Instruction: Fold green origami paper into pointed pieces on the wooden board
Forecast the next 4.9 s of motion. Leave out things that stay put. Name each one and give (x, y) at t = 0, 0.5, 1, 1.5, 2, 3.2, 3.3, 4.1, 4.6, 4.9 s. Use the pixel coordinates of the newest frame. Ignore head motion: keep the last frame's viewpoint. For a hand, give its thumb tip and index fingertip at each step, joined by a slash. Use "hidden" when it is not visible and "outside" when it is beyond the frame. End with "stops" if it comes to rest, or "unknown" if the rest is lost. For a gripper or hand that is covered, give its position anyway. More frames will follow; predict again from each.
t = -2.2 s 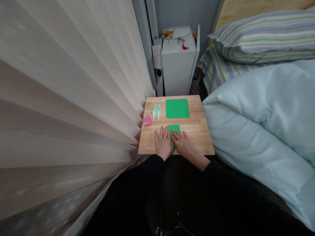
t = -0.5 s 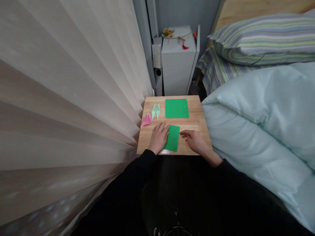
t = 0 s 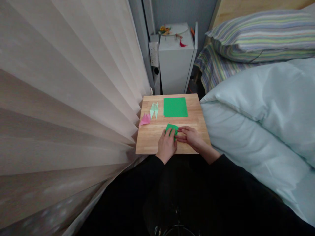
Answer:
creased green origami paper: (171, 133) (171, 135) (173, 137) (175, 134) (175, 131) (172, 127) (172, 127) (173, 126) (173, 128) (175, 130)
left hand: (175, 140)/(175, 130) (165, 132)/(167, 125) (173, 140)/(173, 129) (171, 133)/(165, 118) (168, 130)/(168, 128) (170, 122)/(172, 126) (170, 123)/(172, 125) (171, 122)/(172, 124) (171, 122)/(173, 125) (171, 122)/(174, 121)
right hand: (182, 130)/(177, 128) (176, 137)/(173, 130) (180, 145)/(178, 130) (183, 132)/(181, 125) (192, 121)/(189, 125) (175, 125)/(174, 127) (175, 124)/(174, 127) (175, 124)/(174, 127) (175, 124)/(173, 128) (178, 122)/(176, 123)

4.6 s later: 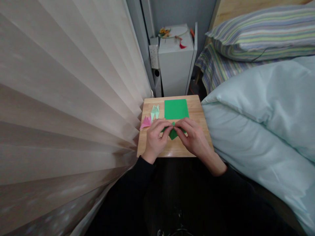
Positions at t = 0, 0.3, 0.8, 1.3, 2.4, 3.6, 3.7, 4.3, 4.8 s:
creased green origami paper: (173, 132) (175, 133) (178, 136) (176, 133) (178, 136) (176, 132) (175, 132) (177, 135) (178, 132)
left hand: (171, 126)/(173, 129) (171, 126)/(174, 125) (177, 129)/(175, 126) (174, 128)/(172, 124) (175, 128)/(175, 127) (172, 125)/(169, 124) (172, 125)/(169, 124) (171, 127)/(170, 129) (170, 126)/(170, 127)
right hand: (175, 128)/(173, 131) (178, 126)/(176, 127) (177, 128)/(174, 126) (176, 127)/(181, 116) (177, 126)/(180, 122) (181, 123)/(181, 124) (181, 123)/(181, 124) (177, 127)/(179, 128) (186, 121)/(192, 117)

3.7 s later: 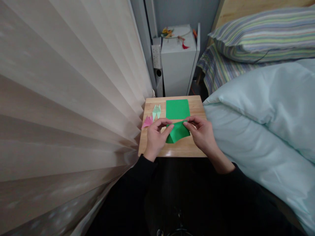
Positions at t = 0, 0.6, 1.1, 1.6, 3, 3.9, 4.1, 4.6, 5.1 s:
creased green origami paper: (178, 132) (179, 135) (180, 132) (183, 128) (187, 139) (182, 135) (182, 136) (180, 133) (178, 136)
left hand: (174, 125)/(171, 124) (173, 127)/(172, 128) (172, 125)/(172, 127) (177, 131)/(173, 133) (183, 137)/(180, 136) (181, 131)/(178, 132) (181, 131)/(180, 132) (179, 131)/(181, 132) (177, 131)/(174, 126)
right hand: (183, 123)/(183, 124) (180, 127)/(182, 128) (188, 120)/(195, 117) (185, 124)/(189, 117) (181, 131)/(186, 132) (181, 130)/(183, 130) (181, 130)/(184, 131) (181, 131)/(184, 132) (182, 129)/(187, 131)

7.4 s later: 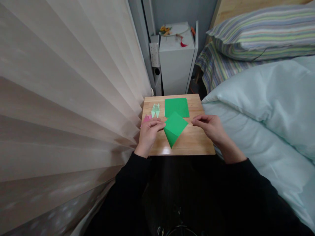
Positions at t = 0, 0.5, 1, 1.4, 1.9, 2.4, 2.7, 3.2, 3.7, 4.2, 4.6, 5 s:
creased green origami paper: (177, 135) (176, 136) (178, 136) (180, 141) (180, 140) (182, 140) (180, 137) (179, 141) (185, 137) (184, 137) (183, 135) (184, 134)
right hand: (190, 120)/(193, 123) (170, 137)/(169, 125) (178, 125)/(176, 128) (175, 129)/(174, 131) (179, 125)/(180, 129) (179, 126)/(182, 127) (181, 129)/(184, 133) (180, 137)/(181, 138) (181, 131)/(184, 127) (181, 128)/(184, 126) (182, 126)/(184, 128) (183, 125)/(185, 127)

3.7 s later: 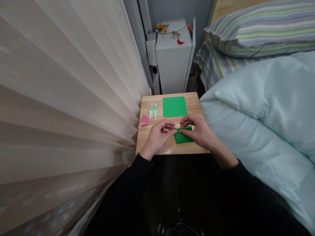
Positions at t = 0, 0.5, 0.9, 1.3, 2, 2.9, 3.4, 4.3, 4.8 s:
creased green origami paper: (183, 136) (181, 136) (181, 134) (181, 133) (175, 130) (179, 133) (182, 132) (181, 133) (180, 130)
left hand: (176, 130)/(175, 128) (177, 130)/(176, 130) (176, 128)/(175, 128) (175, 127)/(173, 129) (171, 123)/(168, 125) (172, 128)/(172, 129) (176, 133)/(176, 133) (180, 134)/(175, 136) (178, 131)/(175, 131)
right hand: (178, 130)/(181, 126) (179, 127)/(181, 125) (179, 125)/(182, 127) (180, 124)/(183, 126) (180, 126)/(182, 127) (180, 127)/(182, 130) (183, 129)/(184, 130) (182, 126)/(184, 127) (183, 124)/(183, 125)

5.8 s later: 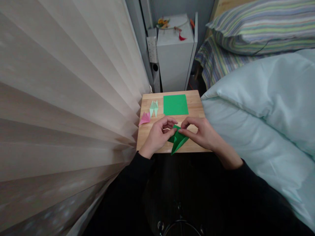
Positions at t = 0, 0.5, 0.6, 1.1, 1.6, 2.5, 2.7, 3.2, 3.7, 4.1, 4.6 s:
left hand: (177, 129)/(177, 125) (180, 132)/(178, 130) (180, 132)/(178, 130) (180, 134)/(178, 131) (180, 134)/(178, 132) (179, 132)/(176, 129) (180, 131)/(176, 130) (179, 130)/(178, 131) (179, 130)/(177, 132) (178, 131)/(178, 133) (176, 130)/(177, 135)

